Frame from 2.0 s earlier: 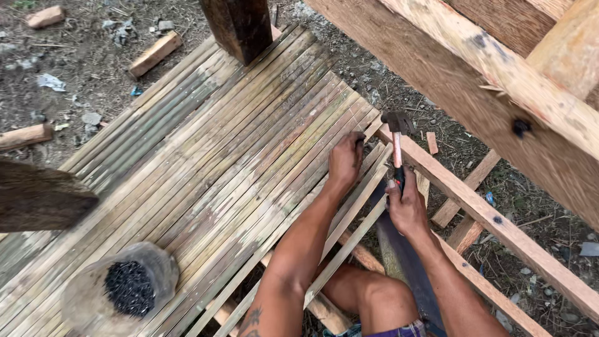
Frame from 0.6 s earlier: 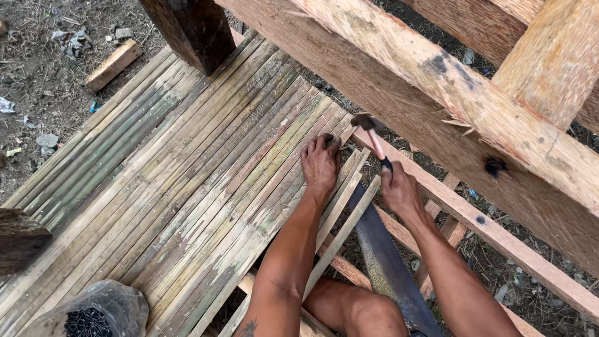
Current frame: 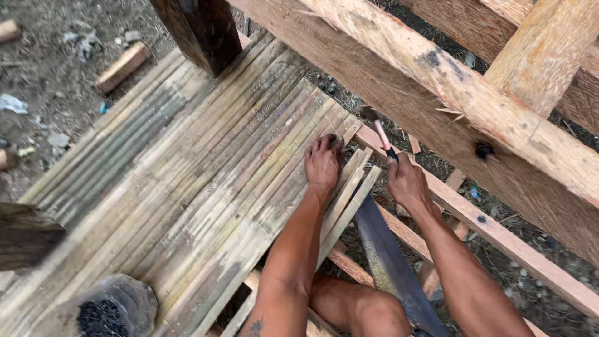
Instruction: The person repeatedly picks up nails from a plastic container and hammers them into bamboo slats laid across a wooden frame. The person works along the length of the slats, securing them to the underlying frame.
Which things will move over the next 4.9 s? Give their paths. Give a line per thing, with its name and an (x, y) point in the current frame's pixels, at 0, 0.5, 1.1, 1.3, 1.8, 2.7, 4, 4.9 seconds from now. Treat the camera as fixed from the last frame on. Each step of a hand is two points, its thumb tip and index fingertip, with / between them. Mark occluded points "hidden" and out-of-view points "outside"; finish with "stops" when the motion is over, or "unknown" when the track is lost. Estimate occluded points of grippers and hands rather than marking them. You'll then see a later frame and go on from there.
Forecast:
claw hammer with pink and black handle: (384, 138) (352, 178) (234, 295) (240, 292) (337, 221) (388, 214) (240, 275) (295, 255)
left hand: (340, 155)/(343, 144) (294, 217)/(295, 202) (137, 317)/(136, 313) (122, 320)/(120, 323) (260, 225)/(254, 216) (313, 182)/(314, 157) (147, 320)/(142, 309) (182, 288)/(181, 294)
right hand: (392, 169)/(393, 176) (360, 211)/(363, 211) (251, 326)/(269, 323) (256, 326)/(271, 318) (343, 254)/(349, 252) (372, 220)/(372, 214) (260, 299)/(271, 295) (302, 287)/(309, 290)

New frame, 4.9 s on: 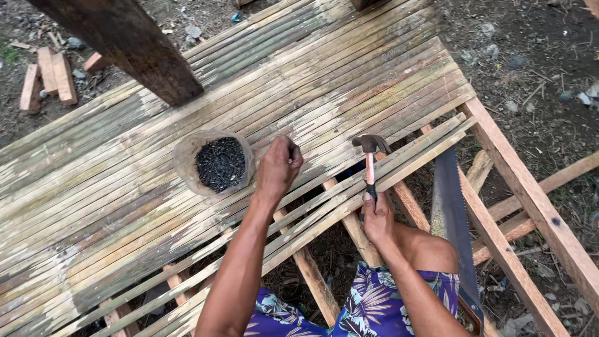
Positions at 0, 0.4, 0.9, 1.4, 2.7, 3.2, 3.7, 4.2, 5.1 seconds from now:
claw hammer with pink and black handle: (370, 169) (401, 160) (394, 158) (413, 136) (328, 176) (337, 181) (358, 194) (374, 201) (340, 196)
left hand: (291, 152)/(291, 154) (378, 142)/(376, 133) (376, 146)/(374, 137) (357, 159)/(351, 130) (239, 158)/(237, 151) (242, 157)/(236, 154) (328, 177)/(325, 170) (309, 193)/(302, 167) (269, 179)/(265, 169)
right hand: (368, 193)/(369, 202) (397, 185)/(401, 184) (396, 183)/(401, 178) (409, 171)/(412, 170) (334, 203)/(341, 202) (341, 207)/(347, 206) (365, 225)/(367, 222) (377, 237)/(372, 238) (344, 220)/(350, 222)

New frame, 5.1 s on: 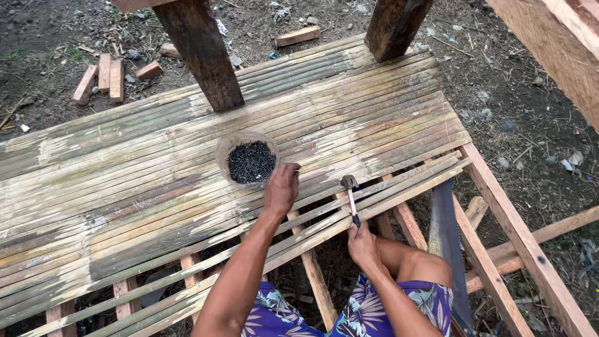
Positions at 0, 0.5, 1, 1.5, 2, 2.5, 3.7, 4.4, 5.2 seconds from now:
claw hammer with pink and black handle: (352, 202) (322, 202) (323, 199) (320, 209) (317, 213) (328, 220) (317, 201) (310, 203) (263, 215)
left hand: (298, 174)/(296, 165) (276, 169)/(275, 171) (264, 162)/(264, 153) (291, 192)/(289, 186) (293, 200)/(289, 195) (280, 208)/(274, 192) (271, 162)/(270, 157) (256, 150)/(254, 148) (246, 210)/(244, 202)
right hand: (353, 223)/(358, 227) (329, 220)/(333, 224) (330, 221)/(335, 228) (329, 231)/(335, 233) (323, 231)/(328, 231) (326, 233)/(326, 232) (326, 217)/(332, 220) (319, 221)/(324, 226) (277, 228)/(285, 231)

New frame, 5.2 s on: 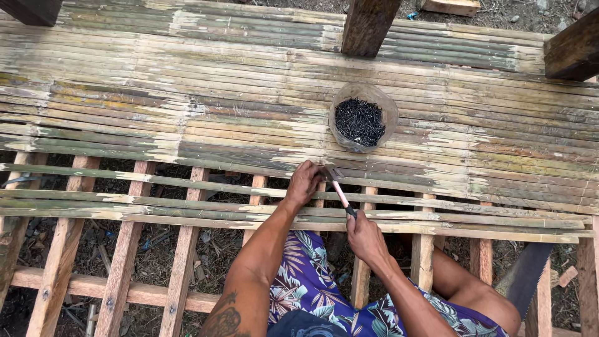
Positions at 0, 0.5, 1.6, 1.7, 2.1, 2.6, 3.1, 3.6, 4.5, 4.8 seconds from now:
claw hammer with pink and black handle: (341, 194) (340, 185) (355, 186) (355, 188) (354, 185) (335, 180) (282, 177) (285, 168) (284, 162) (278, 169)
left hand: (322, 180)/(324, 171) (310, 183)/(307, 171) (360, 137)/(360, 131) (365, 137)/(367, 132) (371, 133)/(371, 130) (261, 147)/(258, 143) (258, 166)/(256, 159) (253, 170)/(245, 157) (247, 167)/(243, 160) (246, 169)/(243, 160)
right hand: (351, 213)/(355, 218) (349, 209)/(352, 214) (364, 207)/(369, 212) (364, 207)/(369, 211) (362, 203)/(367, 212) (343, 200)/(347, 204) (291, 191)/(295, 190) (295, 187)/(300, 188) (294, 175)/(301, 180) (292, 182)/(297, 182)

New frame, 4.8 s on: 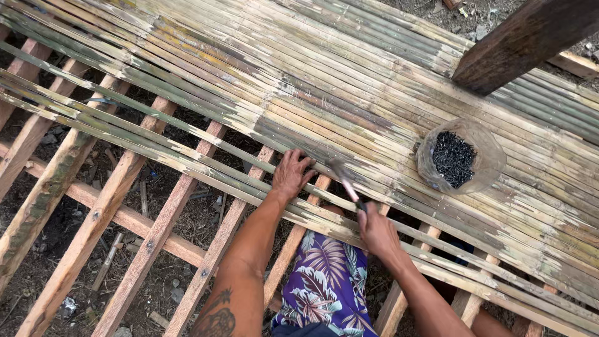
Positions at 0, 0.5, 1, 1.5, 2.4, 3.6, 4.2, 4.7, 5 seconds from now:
claw hammer with pink and black handle: (350, 191) (405, 219) (409, 223) (407, 221) (305, 172) (298, 122) (377, 195) (385, 218) (384, 216)
left hand: (312, 176)/(311, 166) (408, 181)/(412, 176) (429, 169)/(422, 172) (445, 173)/(448, 169) (268, 148)/(264, 142) (262, 160)/(254, 135) (329, 145)/(328, 132) (417, 172)/(414, 172) (415, 170)/(411, 171)
right hand: (362, 210)/(364, 210) (410, 240)/(414, 243) (414, 244)/(416, 251) (412, 244)/(416, 251) (318, 196)/(323, 194) (304, 154)/(309, 157) (384, 216)/(391, 218) (388, 231)/(393, 233) (387, 230)/(392, 233)

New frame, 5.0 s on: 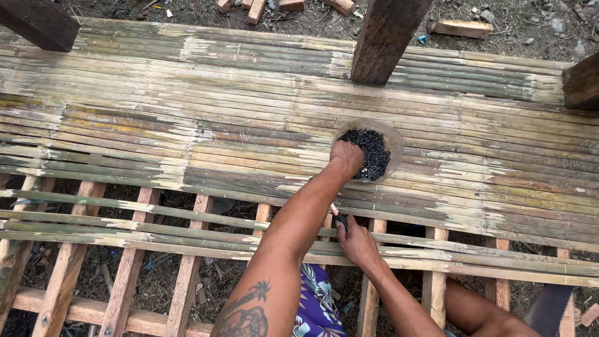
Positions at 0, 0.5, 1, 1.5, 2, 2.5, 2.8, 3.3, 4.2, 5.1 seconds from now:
claw hammer with pink and black handle: (334, 210) (335, 205) (328, 205) (254, 195) (177, 169) (157, 158) (151, 154) (162, 151) (370, 221) (430, 230)
left hand: (354, 156)/(352, 157) (355, 159)/(352, 164) (341, 152)/(344, 143) (151, 176)/(147, 172) (151, 169)/(154, 163) (154, 175)/(147, 158) (151, 182)/(121, 157) (148, 181)/(123, 157) (317, 178)/(322, 170) (400, 202)/(404, 197)
right hand: (339, 223)/(347, 223) (341, 221)/(348, 222) (333, 220)/(341, 222) (266, 215)/(277, 215) (193, 185)/(205, 188) (172, 182)/(181, 179) (165, 174)/(174, 177) (155, 175)/(164, 170) (366, 236)/(369, 235) (422, 249)/(422, 246)

